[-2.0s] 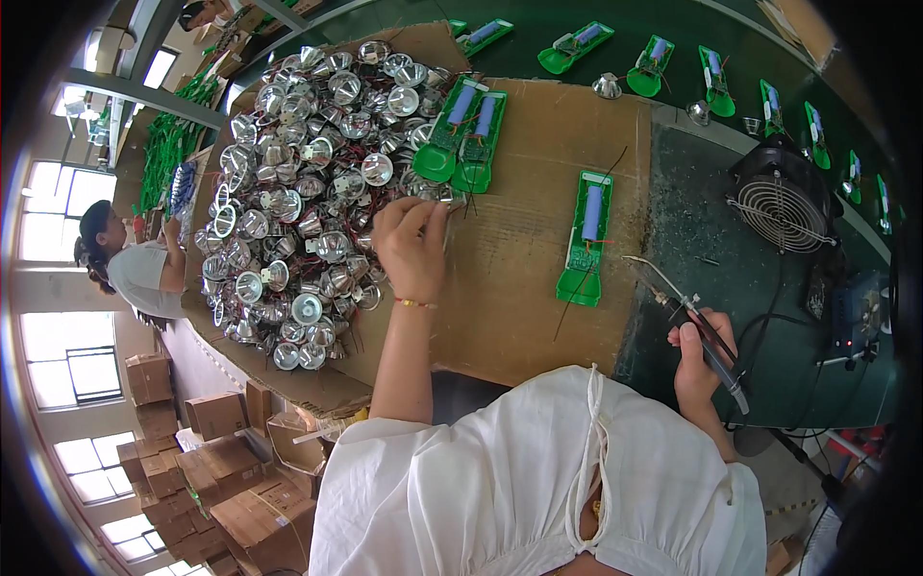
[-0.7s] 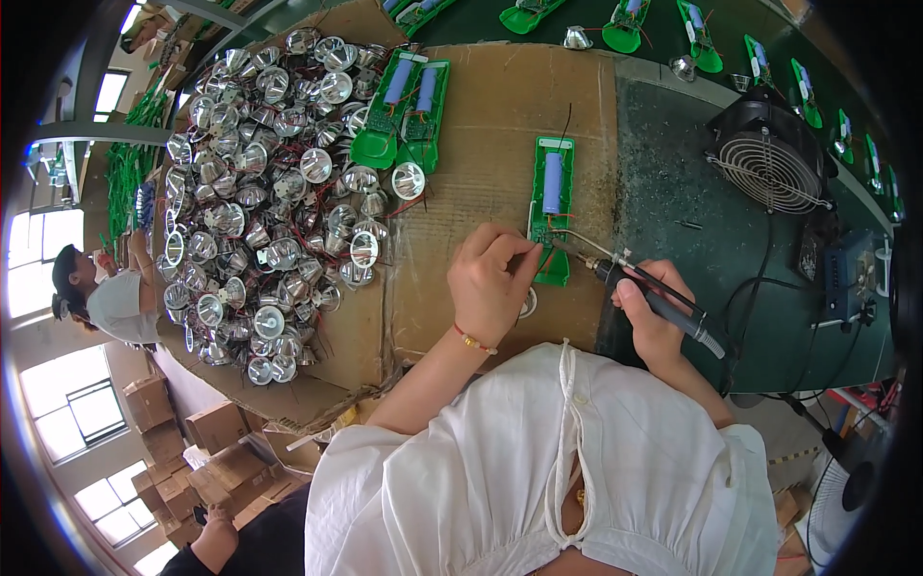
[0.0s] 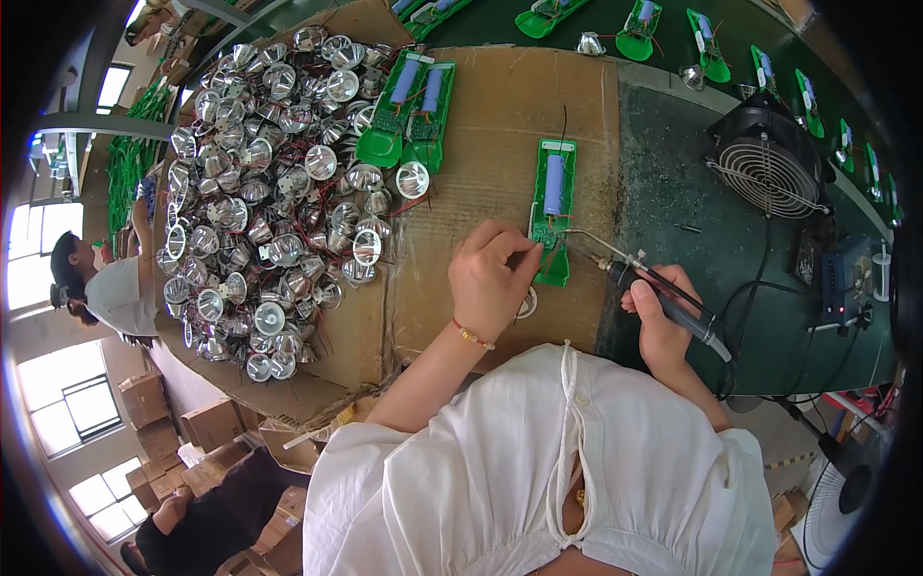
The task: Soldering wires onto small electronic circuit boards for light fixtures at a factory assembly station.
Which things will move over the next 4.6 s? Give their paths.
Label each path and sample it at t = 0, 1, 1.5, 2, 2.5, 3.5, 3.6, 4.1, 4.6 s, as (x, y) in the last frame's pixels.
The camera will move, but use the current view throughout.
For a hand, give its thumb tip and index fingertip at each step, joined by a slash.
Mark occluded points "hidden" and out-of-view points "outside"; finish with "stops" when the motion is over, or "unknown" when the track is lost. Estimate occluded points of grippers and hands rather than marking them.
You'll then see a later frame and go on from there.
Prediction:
soldering iron with solder feeder: (660, 300) (665, 305) (657, 306) (670, 309) (688, 283) (694, 278) (694, 274) (696, 296) (663, 314)
green lamp housing with battery: (552, 210) (552, 210) (552, 210) (552, 210) (551, 202) (699, 40) stops
green lamp housing with battery: (548, 14) (548, 14) (548, 14) (548, 14) (548, 14) (588, 85) (575, 144) (560, 207) (560, 207)
silver reflector with wires: (525, 301) (518, 297) (527, 296) (536, 295) (545, 294) (655, 51) stops
left hand: (531, 244)/(525, 243) (532, 255)/(525, 249) (543, 254)/(538, 251) (542, 253)/(536, 252) (526, 249)/(521, 248) (583, 139)/(550, 136) (579, 206)/(544, 199) (415, 207)/(411, 203) (532, 254)/(529, 252)
right hand: (637, 281)/(640, 275) (640, 288)/(641, 281) (626, 291)/(634, 287) (647, 291)/(651, 284) (672, 261)/(675, 258) (674, 256)/(678, 255) (679, 252)/(680, 251) (675, 269)/(676, 266) (632, 296)/(643, 289)

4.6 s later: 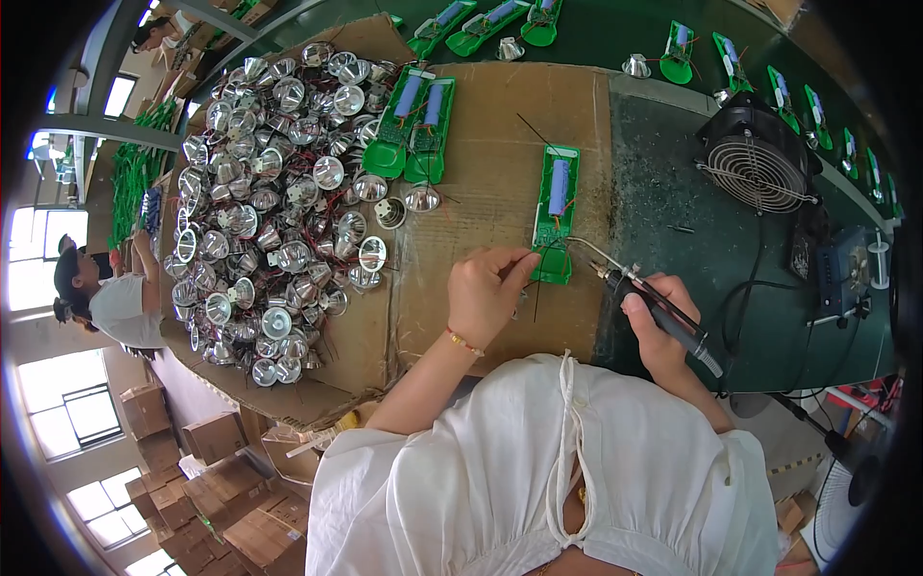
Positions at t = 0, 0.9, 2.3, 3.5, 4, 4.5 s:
soldering iron with solder feeder: (659, 311) (671, 308) (652, 294) (679, 297) (690, 277) (681, 291)
green lamp housing with battery: (555, 213) (555, 213) (555, 213) (565, 218) (613, 125) (678, 49)
green lamp housing with battery: (486, 27) (486, 27) (486, 27) (486, 27) (486, 27) (549, 17)
silver reflector with wires: hidden hidden hidden hidden (571, 192) (648, 64)
left hand: (531, 259)/(528, 257) (540, 254)/(533, 253) (533, 246)/(523, 255) (540, 246)/(528, 251) (568, 159)/(561, 163) (598, 11)/outside
right hand: (627, 295)/(638, 288) (645, 285)/(648, 279) (621, 277)/(626, 276) (655, 277)/(659, 276) (670, 258)/(674, 259) (658, 275)/(668, 275)

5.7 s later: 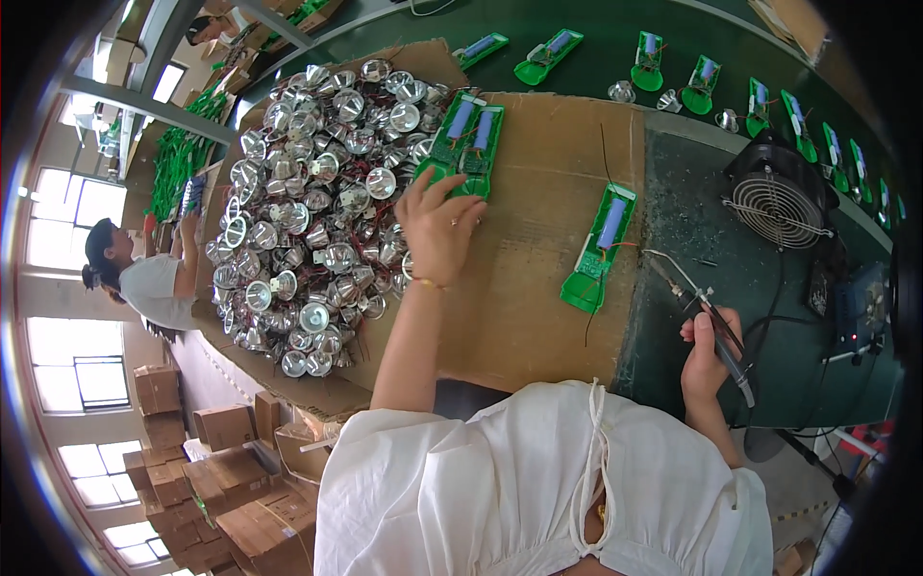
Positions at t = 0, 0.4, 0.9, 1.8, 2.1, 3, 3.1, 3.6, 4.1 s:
soldering iron with solder feeder: (717, 338) (682, 356) (675, 346) (678, 339) (673, 334) (679, 338) (679, 338) (709, 332) (707, 327)
green lamp housing with battery: (600, 246) (600, 246) (600, 246) (600, 246) (600, 246) (600, 246) (600, 246) (603, 242) (717, 78)
green lamp housing with battery: (548, 56) (548, 56) (548, 56) (548, 56) (548, 56) (548, 56) (548, 56) (548, 56) (599, 53)
silver reflector with wires: hidden (559, 315) (559, 315) (558, 314) (560, 313) (560, 313) (560, 313) (567, 318) (695, 106)
left hand: (484, 208)/(480, 204) (570, 282)/(564, 279) (575, 277)/(566, 276) (574, 275)/(565, 276) (574, 275)/(564, 276) (573, 274)/(562, 278) (573, 274)/(562, 278) (565, 281)/(557, 286) (604, 59)/(584, 37)
right hand: (703, 313)/(703, 306) (654, 334)/(664, 328) (649, 328)/(659, 323) (653, 321)/(661, 318) (648, 314)/(656, 312) (657, 316)/(661, 311) (658, 318)/(661, 313) (692, 307)/(698, 307) (684, 306)/(692, 306)

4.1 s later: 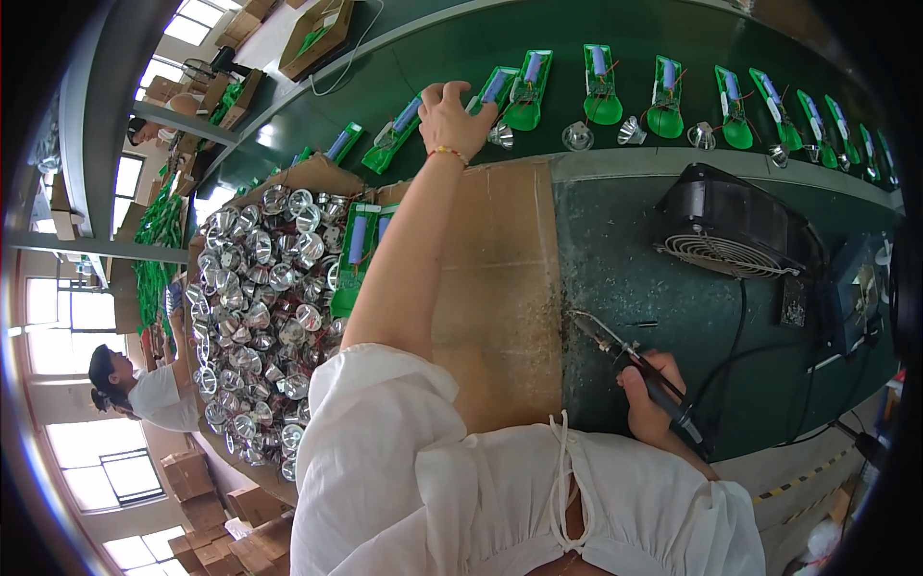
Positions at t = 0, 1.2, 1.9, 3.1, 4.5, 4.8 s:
soldering iron with solder feeder: (653, 384) (646, 416) (628, 428) (610, 429) (622, 419) (637, 410)
green lamp housing with battery: (487, 98) (515, 342) stops
silver reflector with wires: hidden (429, 382) (467, 418) hidden hidden hidden
left hand: (494, 104)/(468, 84) (431, 362)/(414, 353) (481, 374)/(479, 369) unknown
right hand: (625, 368)/(635, 365) (622, 396)/(629, 388) (601, 415)/(610, 407) (577, 416)/(589, 412) (592, 403)/(595, 395) (607, 395)/(614, 388)

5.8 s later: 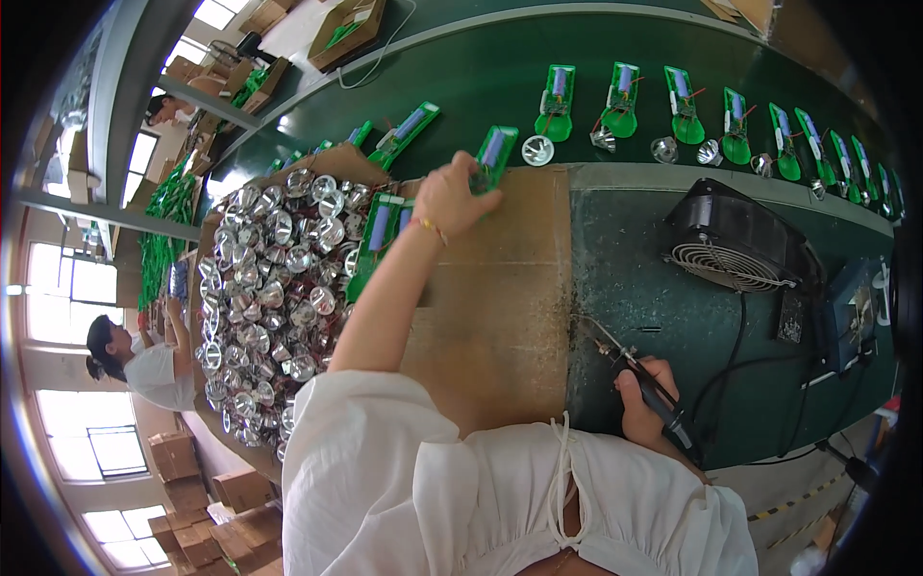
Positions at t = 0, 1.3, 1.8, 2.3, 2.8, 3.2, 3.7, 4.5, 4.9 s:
soldering iron with solder feeder: (652, 393) (642, 419) (628, 428) (607, 404) (621, 414) (628, 419) (615, 414) (637, 410) (652, 401)
green lamp housing with battery: (490, 161) (519, 326) (519, 326) (519, 326) (519, 326) (519, 326) (519, 326) (517, 327) (518, 186)
silver reflector with wires: (367, 361) (367, 361) (367, 361) (367, 361) (367, 361) (367, 361) hidden hidden (500, 248)
left hand: (496, 196)/(471, 167) (452, 376)/(440, 363) (504, 360)/(502, 363) (507, 350)/(499, 356) (509, 349)/(500, 355) (494, 366)/(492, 361) (510, 360)/(504, 360) (503, 354)/(501, 356) (501, 200)/(499, 204)
right hand: (621, 374)/(630, 369) (622, 396)/(629, 387) (602, 407)/(612, 400) (575, 384)/(586, 381) (591, 392)/(603, 386) (600, 395)/(609, 389) (583, 395)/(595, 390) (612, 390)/(619, 382) (626, 374)/(631, 370)

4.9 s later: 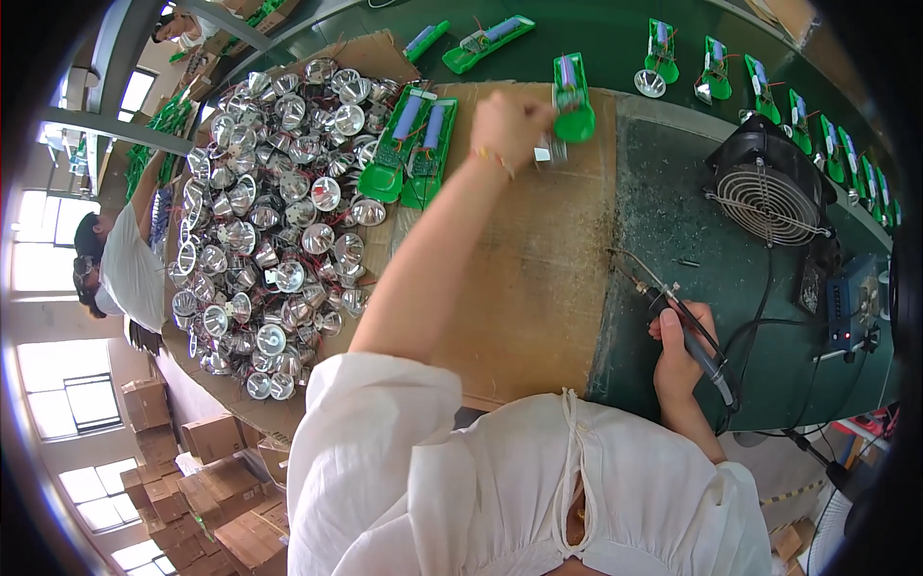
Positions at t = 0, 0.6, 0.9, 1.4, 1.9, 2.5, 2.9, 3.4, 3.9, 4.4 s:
soldering iron with solder feeder: (691, 341) (691, 339) (702, 342) (698, 347) (665, 370) (665, 369) (669, 368) (657, 356) (672, 363) (698, 340)
green lamp housing with battery: (571, 96) (589, 59) stops
green lamp housing with battery: (397, 143) (398, 149) (536, 239) (564, 259) (564, 259) (564, 259) (564, 259) (564, 259) (564, 259) (565, 250)
silver reflector with wires: (549, 151) (538, 77) stops
silver reflector with wires: hidden hidden hidden hidden hidden hidden (516, 319) (525, 325) (534, 331) (543, 336)
left hand: (550, 110)/(543, 116) (374, 183)/(369, 181) (504, 279)/(501, 276) (385, 270)/(382, 264) (532, 299)/(527, 298) (540, 294)/(530, 296) (547, 301)/(541, 298) (542, 293)/(532, 297) (539, 292)/(529, 298) (536, 296)/(522, 299)
right hand: (666, 309)/(670, 307) (665, 311)/(668, 309) (679, 308)/(680, 305) (679, 317)/(680, 311) (633, 348)/(643, 345) (637, 347)/(646, 343) (638, 346)/(648, 343) (625, 336)/(634, 333) (641, 340)/(650, 334) (678, 315)/(682, 313)

